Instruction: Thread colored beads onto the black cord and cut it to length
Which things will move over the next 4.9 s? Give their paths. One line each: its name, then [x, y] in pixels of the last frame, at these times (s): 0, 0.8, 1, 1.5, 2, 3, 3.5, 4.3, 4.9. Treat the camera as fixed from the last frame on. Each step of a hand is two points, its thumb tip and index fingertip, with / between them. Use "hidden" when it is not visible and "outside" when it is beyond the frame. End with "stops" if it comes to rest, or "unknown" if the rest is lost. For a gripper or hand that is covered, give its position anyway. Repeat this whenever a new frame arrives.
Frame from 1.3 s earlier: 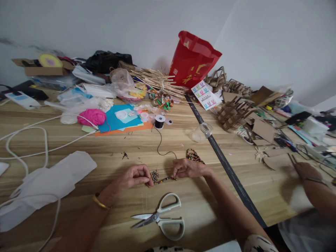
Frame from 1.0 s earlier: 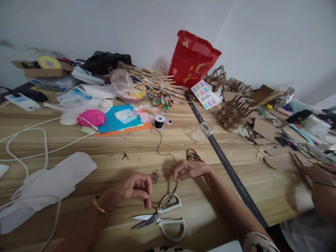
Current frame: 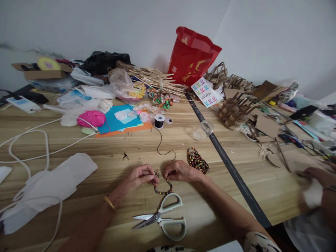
black cord strung with colored beads: [164, 193] [165, 193] [165, 193] [164, 193] [169, 190] [167, 192] [166, 192] [166, 190] [157, 193]
left hand: [156, 177]/[153, 177] [154, 173]/[151, 174] [156, 175]/[153, 175] [158, 176]/[157, 177] [165, 195]/[167, 198] [162, 182]/[163, 186] [154, 176]/[155, 178] [157, 192]/[156, 196] [146, 182]/[147, 186]
right hand: [168, 178]/[166, 180] [164, 172]/[164, 166] [159, 178]/[158, 171] [158, 179]/[159, 178] [166, 174]/[165, 176] stops

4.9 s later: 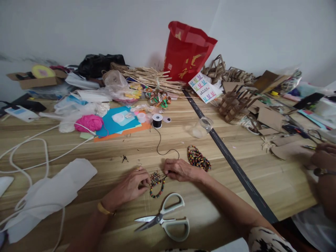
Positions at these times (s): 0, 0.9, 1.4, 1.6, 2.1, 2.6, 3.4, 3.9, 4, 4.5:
left hand: [146, 184]/[148, 187] [152, 191]/[161, 191] [152, 191]/[164, 185] [152, 190]/[163, 185] [152, 190]/[163, 186] [153, 190]/[162, 186] [161, 183]/[163, 187] [164, 185]/[165, 190] [164, 186]/[164, 190] [164, 189]/[164, 193]

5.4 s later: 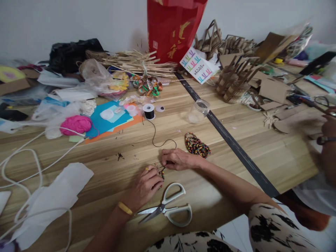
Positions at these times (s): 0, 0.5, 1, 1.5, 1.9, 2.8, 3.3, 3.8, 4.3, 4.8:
black cord strung with colored beads: [163, 177] [162, 181] [162, 180] [160, 186] [160, 186] [160, 187] stops
left hand: [163, 181]/[163, 184] [161, 183]/[162, 187] [162, 186]/[162, 189] [157, 189]/[159, 191] [158, 188]/[158, 193] [154, 187]/[157, 191] [151, 185]/[154, 190] [151, 184]/[154, 189] [149, 182]/[152, 186] [150, 179]/[153, 184]

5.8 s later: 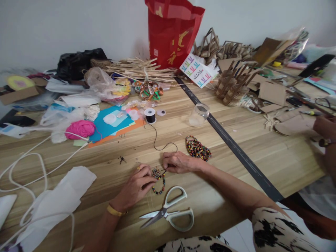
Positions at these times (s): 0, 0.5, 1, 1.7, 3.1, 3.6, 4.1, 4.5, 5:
left hand: [155, 181]/[159, 183] [155, 181]/[159, 183] [156, 185]/[161, 187] [152, 176]/[157, 177] [157, 170]/[158, 175] [157, 170]/[158, 175] [156, 171]/[158, 174] [159, 174]/[159, 178] [155, 171]/[157, 173]
right hand: [168, 169]/[166, 170] [168, 169]/[166, 170] [168, 168]/[166, 170] [169, 178]/[169, 177] [160, 171]/[161, 171] [159, 171]/[160, 172] [159, 171]/[160, 172] [160, 169]/[164, 168] [160, 170]/[163, 170]

